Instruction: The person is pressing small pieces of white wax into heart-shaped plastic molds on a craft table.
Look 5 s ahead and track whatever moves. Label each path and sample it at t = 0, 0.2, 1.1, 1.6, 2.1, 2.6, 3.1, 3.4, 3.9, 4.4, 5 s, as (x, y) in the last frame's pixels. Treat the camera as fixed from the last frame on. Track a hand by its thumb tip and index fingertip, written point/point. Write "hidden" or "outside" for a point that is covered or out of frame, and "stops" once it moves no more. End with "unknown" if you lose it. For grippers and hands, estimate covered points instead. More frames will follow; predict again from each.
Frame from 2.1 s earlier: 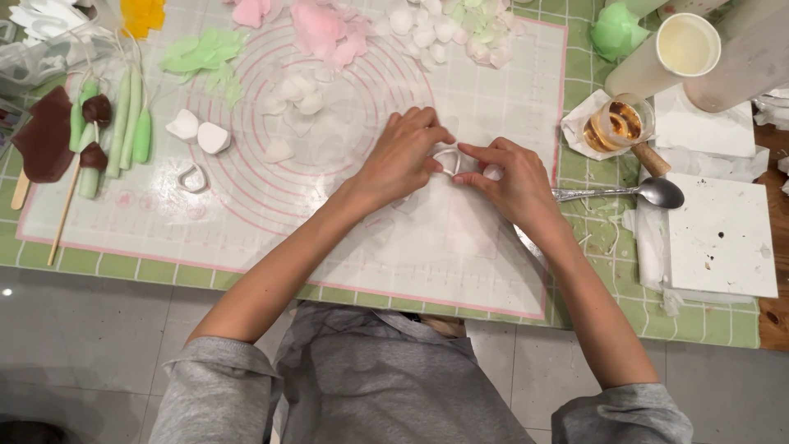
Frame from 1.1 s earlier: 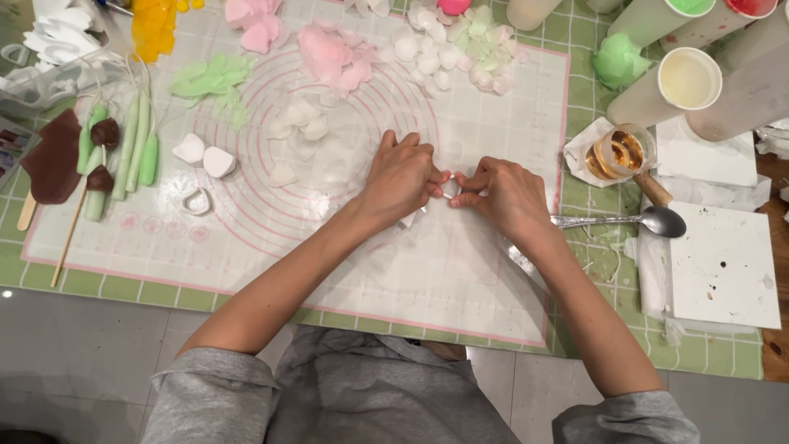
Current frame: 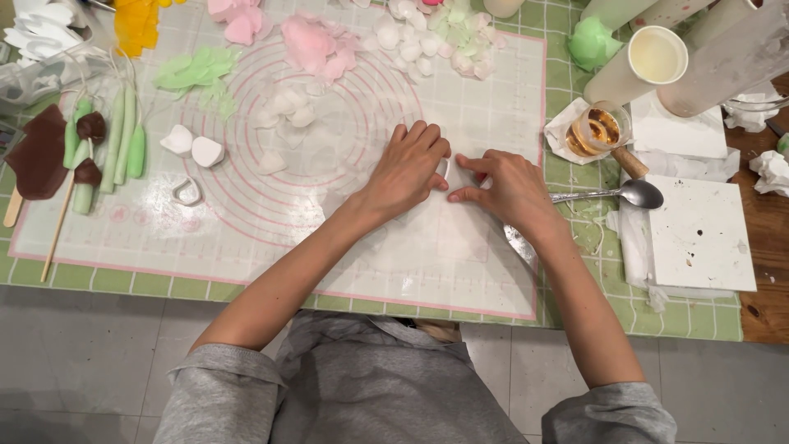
white heart-shaped outline cutter: (443, 169) (445, 171) (444, 172) (430, 142) (422, 150) (416, 157) (415, 139) (402, 138) (378, 138) stops
white petal mold half, concave: (486, 183) (487, 183) (473, 179) (483, 172) (486, 182) (479, 186) (466, 176) (469, 169) (451, 163) (443, 174) (466, 177)
thin translucent white wax petal: hidden hidden hidden (439, 149) (434, 157) (434, 163) (443, 159) (442, 145) (431, 140) (438, 163) (441, 166)
left hand: (444, 186)/(445, 160) (439, 191)/(453, 159) (423, 187)/(457, 155) (441, 159)/(447, 139) (438, 157)/(437, 160) (436, 161)/(436, 167) (425, 137)/(434, 131) (375, 136)/(392, 119) (422, 139)/(418, 144) (433, 158)/(423, 163) (430, 164)/(427, 169)
right hand: (452, 205)/(460, 163) (451, 204)/(458, 161) (443, 187)/(453, 181) (452, 167)/(451, 148) (446, 169)/(447, 149) (439, 179)/(441, 156) (457, 156)/(449, 163) (463, 147)/(453, 149) (482, 134)/(442, 140) (467, 145)/(432, 152) (459, 160)/(455, 166)

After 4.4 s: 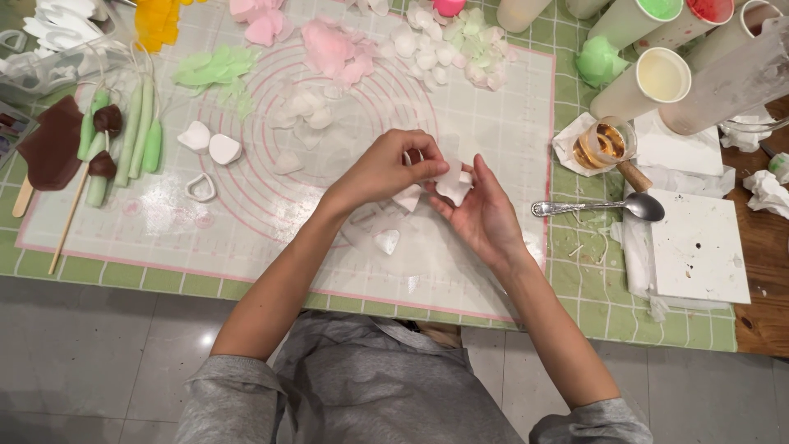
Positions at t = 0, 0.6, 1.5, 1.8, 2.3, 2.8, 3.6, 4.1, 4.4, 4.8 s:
white petal mold half, concave: (454, 185) (476, 189) (456, 173) (455, 177) (454, 170) (469, 167) (478, 167) (472, 175) stops
white petal mold half, domed: (407, 197) (407, 197) (407, 197) (407, 197) (407, 197) (407, 197) (417, 189) (467, 172) (464, 170) (472, 165)
thin translucent white wax petal: (449, 174) (451, 176) (454, 171) (454, 175) (453, 169) (469, 165) (478, 166) hidden hidden hidden
left hand: (445, 169)/(434, 173) (441, 175)/(437, 179) (442, 162)/(438, 167) (448, 170)/(442, 169) (428, 158)/(428, 144) (402, 166)/(409, 138) (419, 212)/(422, 181) (457, 191)/(475, 159) (470, 191)/(482, 135) (463, 158)/(477, 148)
right hand: (479, 157)/(443, 162) (469, 172)/(465, 177) (476, 160)/(444, 156) (477, 158)/(442, 157) (465, 161)/(442, 147) (494, 154)/(460, 147) (505, 153)/(470, 146) (502, 151)/(459, 150) (477, 165)/(452, 155) (470, 164)/(454, 150)

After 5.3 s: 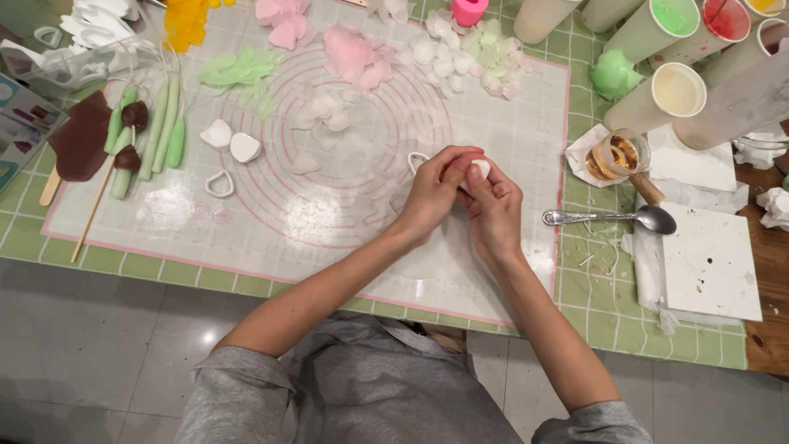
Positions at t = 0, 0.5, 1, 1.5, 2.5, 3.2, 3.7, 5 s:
white petal mold half, concave: (477, 173) (458, 174) (451, 181) (491, 173) (458, 215) (482, 213) (670, 164) (548, 203)
white petal mold half, domed: (480, 168) (446, 164) (406, 179) (368, 195) stops
thin translucent white wax petal: hidden hidden (450, 180) (491, 172) (412, 210) hidden hidden hidden
left hand: (463, 159)/(480, 154) (446, 184)/(446, 153) (422, 174)/(432, 159) (404, 244)/(406, 231) (401, 193)/(400, 168) (393, 185)/(396, 179) (355, 97)/(354, 94) (346, 100)/(343, 91)
right hand: (476, 165)/(460, 154) (488, 161)/(446, 159) (470, 177)/(449, 163) (513, 165)/(485, 156) (428, 210)/(427, 217) (448, 212)/(448, 208) (653, 159)/(656, 146) (519, 193)/(520, 192)

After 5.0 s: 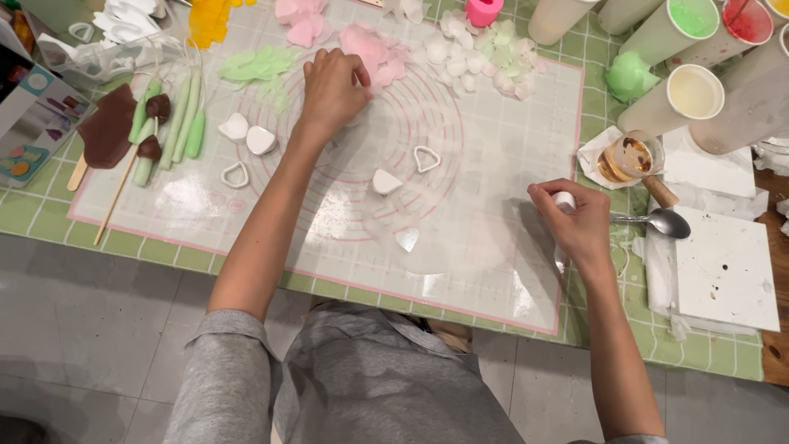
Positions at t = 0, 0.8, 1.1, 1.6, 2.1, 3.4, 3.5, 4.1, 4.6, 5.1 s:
white heart-shaped outline cutter: (427, 159) (427, 159) (427, 159) (427, 159) (425, 149) (502, 162) stops
white petal mold half, concave: (563, 201) (550, 200) (547, 200) (569, 202) (572, 209) (530, 176) (529, 176) (531, 173) (544, 182) (531, 184)
left hand: (365, 97)/(363, 88) (362, 106)/(357, 98) (362, 94)/(357, 91) (329, 122)/(324, 112) (415, 163)/(429, 139) (493, 166)/(497, 156) (496, 166)/(498, 155) (497, 162)/(503, 149) (500, 183)/(510, 147) (493, 178)/(506, 159)
right hand: (534, 190)/(535, 190) (522, 188)/(515, 193) (520, 188)/(512, 193) (544, 190)/(542, 179) (544, 191)/(541, 188) (496, 180)/(511, 166) (497, 178)/(513, 163) (501, 173)/(518, 162) (509, 194)/(525, 155) (500, 196)/(514, 167)

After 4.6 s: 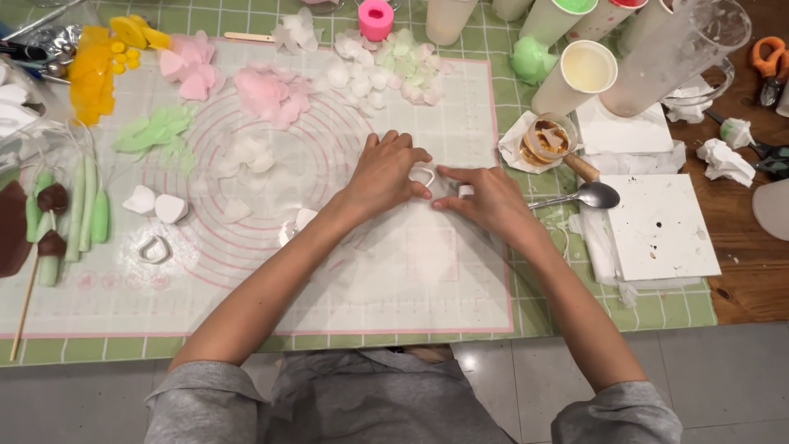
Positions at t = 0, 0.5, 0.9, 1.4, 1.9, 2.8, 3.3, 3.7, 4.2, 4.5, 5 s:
white petal mold half, concave: (466, 190) (456, 193) (456, 194) (457, 195) (458, 196) (459, 194) (460, 193) (455, 193) (446, 191) stops
left hand: (426, 199)/(427, 162) (420, 195)/(426, 175) (420, 194)/(429, 173) (418, 193)/(426, 171) (420, 194)/(425, 169) (419, 200)/(423, 181) (424, 190)/(425, 174) (419, 191)/(433, 175) (397, 190)/(429, 164) (399, 189)/(427, 170) (403, 183)/(419, 168)
right hand: (435, 210)/(443, 167) (429, 213)/(437, 180) (430, 212)/(438, 180) (430, 211)/(436, 175) (430, 208)/(434, 175) (438, 203)/(443, 201) (426, 211)/(446, 160) (424, 213)/(440, 179) (417, 200)/(427, 180) (416, 194)/(426, 195) (418, 190)/(426, 191)

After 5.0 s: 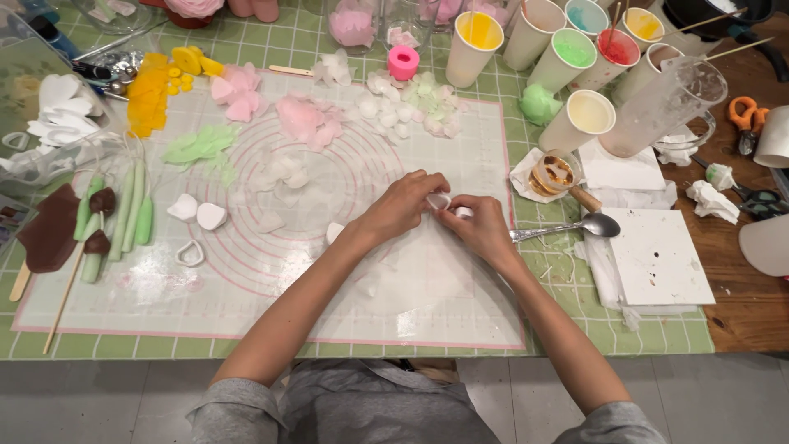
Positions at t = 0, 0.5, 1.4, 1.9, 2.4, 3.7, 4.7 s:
white heart-shaped outline cutter: (439, 201) (437, 184) (429, 197) (437, 186) (404, 189) hidden hidden
white petal mold half, concave: (464, 212) (475, 203) (473, 198) (469, 215) (470, 214) (433, 195) (417, 207)
thin translucent white wax petal: (439, 201) (436, 184) (429, 198) (439, 200) (448, 177) (431, 191) (416, 204)
left hand: (425, 207)/(442, 194) (433, 181)/(439, 173) (433, 195)/(429, 187) (434, 185)/(434, 178) (405, 179)/(416, 167) (428, 196)/(422, 195) (415, 204)/(406, 187)
right hand: (439, 214)/(446, 216) (448, 194)/(450, 171) (445, 195)/(442, 180) (454, 199)/(448, 205) (462, 187)/(452, 190) (448, 193)/(434, 180) (433, 198)/(419, 192)

